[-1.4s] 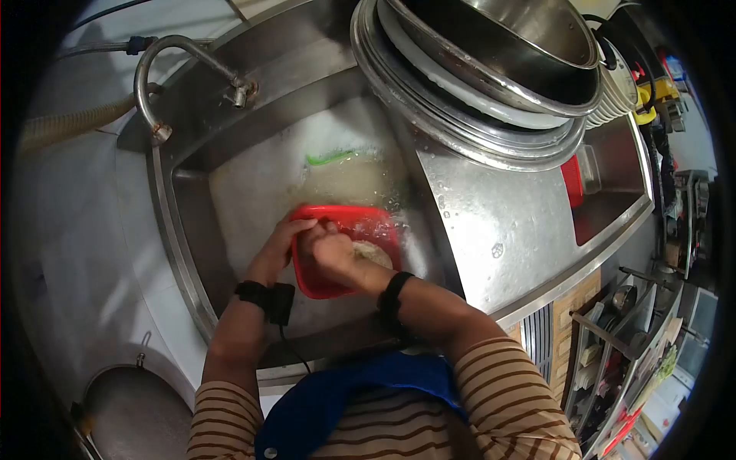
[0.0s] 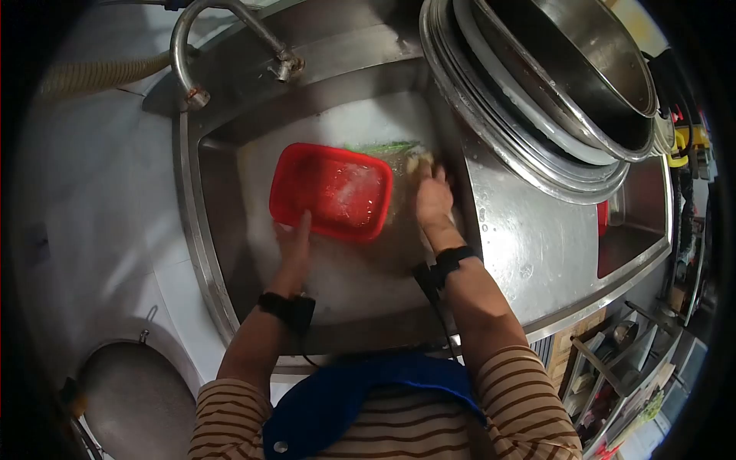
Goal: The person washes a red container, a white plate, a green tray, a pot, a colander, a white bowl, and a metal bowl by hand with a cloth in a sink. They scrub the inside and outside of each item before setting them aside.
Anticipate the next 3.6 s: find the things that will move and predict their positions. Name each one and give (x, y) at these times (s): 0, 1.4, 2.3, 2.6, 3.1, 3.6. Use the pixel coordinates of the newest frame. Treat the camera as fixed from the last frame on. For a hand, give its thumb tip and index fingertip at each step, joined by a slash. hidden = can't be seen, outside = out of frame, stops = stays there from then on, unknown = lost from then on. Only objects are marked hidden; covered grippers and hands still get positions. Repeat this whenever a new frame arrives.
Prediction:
red plastic basket: (331, 192) (336, 219) (339, 206) (350, 216) (344, 223) (358, 213)
beige dishcloth: (421, 168) (390, 208) (371, 210) (408, 191) (382, 180) (416, 184)
left hand: (304, 211)/(296, 214) (298, 219)/(311, 221) (335, 246)/(336, 215) (332, 266)/(337, 239) (336, 239)/(350, 222) (345, 264)/(355, 259)
right hand: (421, 185)/(421, 165) (389, 204)/(388, 179) (349, 219)/(338, 201) (404, 178)/(396, 167) (379, 187)/(355, 170) (418, 197)/(409, 167)

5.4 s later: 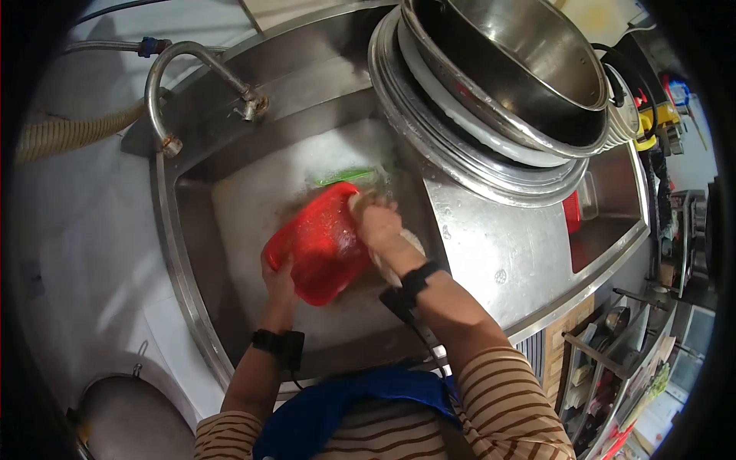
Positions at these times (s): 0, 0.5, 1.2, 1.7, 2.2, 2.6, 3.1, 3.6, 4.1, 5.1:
red plastic basket: (321, 244) (332, 244) (334, 256) (328, 228) (342, 219) (290, 223) (337, 218) (425, 227) (590, 198) (590, 198)
beige dishcloth: (374, 224) (383, 249) (380, 250) (393, 260) (367, 267) (381, 257) (432, 303) (440, 323) (451, 308) (381, 260)
left hand: (293, 254)/(282, 240) (313, 225)/(306, 210) (307, 257)/(304, 233) (299, 247)/(290, 232) (325, 263)/(331, 249) (278, 256)/(277, 238) (298, 301)/(296, 287) (464, 333)/(490, 317) (575, 275)/(598, 252) (326, 325)/(331, 317)
right hand: (357, 229)/(362, 205) (336, 251)/(343, 248) (344, 245)/(344, 234) (356, 247)/(369, 234) (357, 254)/(361, 250) (364, 256)/(356, 221) (378, 292)/(374, 272) (370, 300)/(367, 273) (377, 295)/(373, 269) (372, 251)/(375, 239)

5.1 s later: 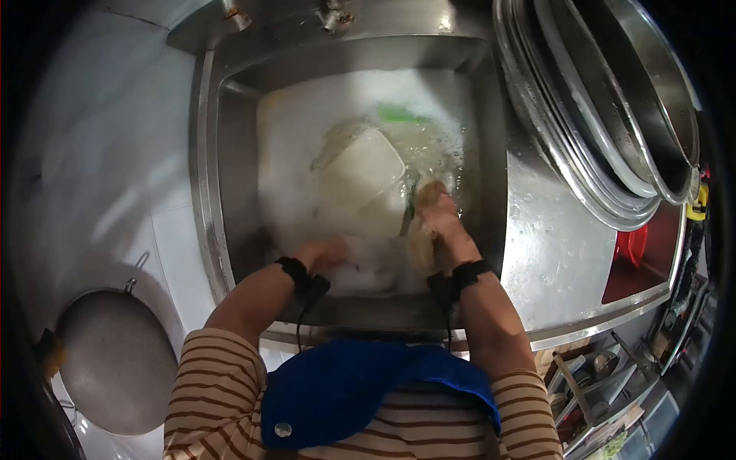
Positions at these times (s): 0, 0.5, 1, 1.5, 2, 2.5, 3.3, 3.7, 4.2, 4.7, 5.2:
beige dishcloth: (423, 219) (402, 202) (413, 200) (424, 199) (416, 200) (423, 212) (437, 226) (448, 246) (459, 270) (440, 247) (437, 204)
small metal bowl: hidden hidden hidden (381, 196) (388, 206) (387, 181) (352, 174) (354, 158) (554, 262) (643, 281) (643, 281)
left hand: (350, 272)/(356, 264) (377, 221)/(390, 194) (372, 240)/(376, 203) (368, 243)/(368, 217) (390, 231)/(392, 218) (369, 207)/(370, 195) (369, 195)/(370, 177) (370, 173)/(368, 160) (515, 296)/(527, 290) (500, 180)/(503, 170) (362, 208)/(357, 198)
right hand: (417, 206)/(423, 195) (387, 204)/(394, 187) (373, 229)/(367, 222) (429, 191)/(426, 165) (401, 201)/(388, 180) (427, 203)/(431, 181) (418, 210)/(417, 202) (428, 230)/(429, 222) (413, 246)/(413, 233) (440, 241)/(443, 234) (430, 205)/(449, 182)

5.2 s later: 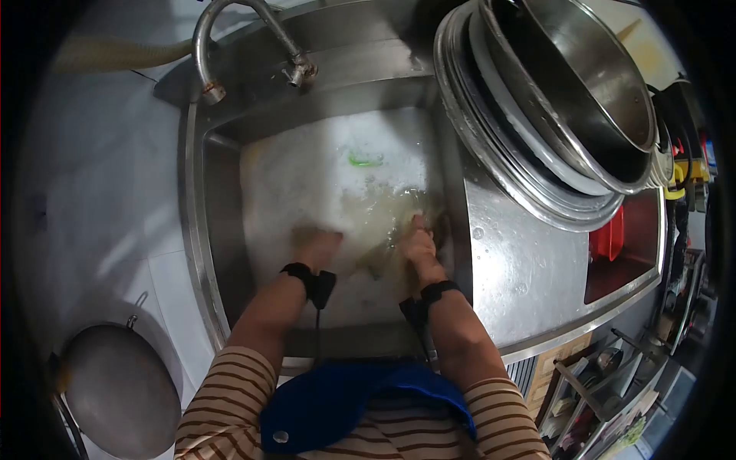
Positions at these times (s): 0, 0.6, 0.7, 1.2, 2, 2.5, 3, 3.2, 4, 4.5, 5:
beige dishcloth: (409, 236) (405, 229) (406, 216) (360, 224) (363, 240) (385, 253) (333, 223) (332, 225) (414, 250) (412, 250) (376, 228)
white rectangular plate: hidden (364, 206) (343, 206) (373, 204) (333, 230) (334, 210) (317, 212) (335, 230) (530, 286) (536, 283) (536, 283)
green plastic tray: (365, 160) (365, 160) (365, 160) (365, 160) (365, 160) (365, 160) (365, 160) (365, 160) (365, 160) (365, 160) (347, 206)
left hand: (340, 246)/(335, 237) (351, 217)/(348, 206) (340, 221)/(332, 210) (357, 224)/(356, 206) (310, 221)/(321, 216) (300, 223)/(303, 216) (306, 229)/(306, 224) (304, 236)/(307, 225) (494, 292)/(507, 293) (355, 145)/(346, 149) (333, 230)/(332, 215)
right hand: (402, 237)/(418, 213) (403, 225)/(415, 211) (404, 218)/(417, 200) (354, 242)/(355, 217) (351, 256)/(347, 235) (365, 212)/(369, 203) (323, 233)/(316, 210) (332, 226)/(327, 207) (416, 251)/(419, 247) (405, 243)/(411, 219) (381, 230)/(390, 200)

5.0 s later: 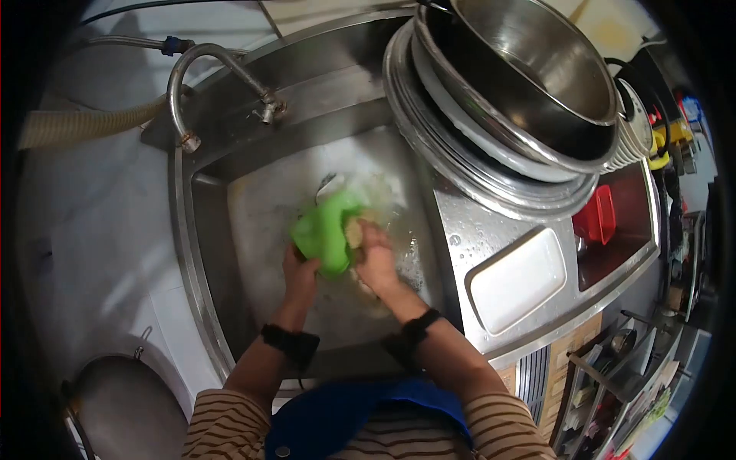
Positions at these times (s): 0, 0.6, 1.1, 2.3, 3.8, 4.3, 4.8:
beige dishcloth: (358, 248) (347, 291) (352, 292) hidden (350, 249) (391, 273) (403, 304)
green plastic tray: (327, 231) (332, 275) (310, 249) (499, 331) (528, 275) (528, 275) (491, 254)
white rectangular dish: (337, 189) (337, 189) hidden hidden (319, 236) (349, 202) (373, 193)
left hand: (317, 255)/(315, 241) (298, 270)/(313, 262) (292, 254)/(296, 244) (442, 368)/(466, 367) (312, 246)/(310, 233) (387, 204)/(374, 188) (470, 259)/(468, 250)
right hand: (363, 250)/(368, 220) (329, 281)/(325, 265) (322, 250)/(320, 236) (362, 278)/(366, 260) (348, 244)/(354, 211) (383, 269)/(398, 240) (387, 276)/(395, 252)

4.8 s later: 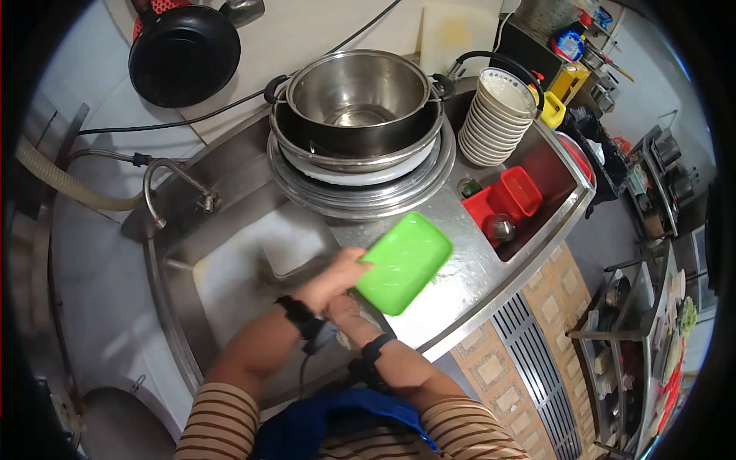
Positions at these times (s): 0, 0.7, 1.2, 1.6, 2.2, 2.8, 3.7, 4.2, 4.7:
beige dishcloth: (345, 328) (321, 303) (329, 305) (330, 315) (336, 298) (267, 332) (296, 335) (315, 340) (292, 348)
green plastic tray: (401, 262) (289, 236) stops
steel pot with black handles: (358, 99) (358, 99) (360, 99) (329, 70) (238, 305) (273, 296) (281, 297) (281, 301) (273, 303)
left hand: (372, 267)/(371, 263) (265, 92)/(249, 82) (297, 83)/(292, 79) (214, 29)/(215, 47) (227, 329)/(224, 332) (243, 314)/(239, 311) (243, 301)/(243, 297) (244, 308)/(241, 303) (233, 309)/(234, 307)
right hand: (323, 307)/(326, 287) (320, 305)/(316, 281) (325, 302)/(321, 280) (324, 308)/(320, 283) (325, 286)/(320, 259) (271, 338)/(260, 330) (274, 324)/(275, 321) (299, 323)/(300, 319) (264, 338)/(263, 333)

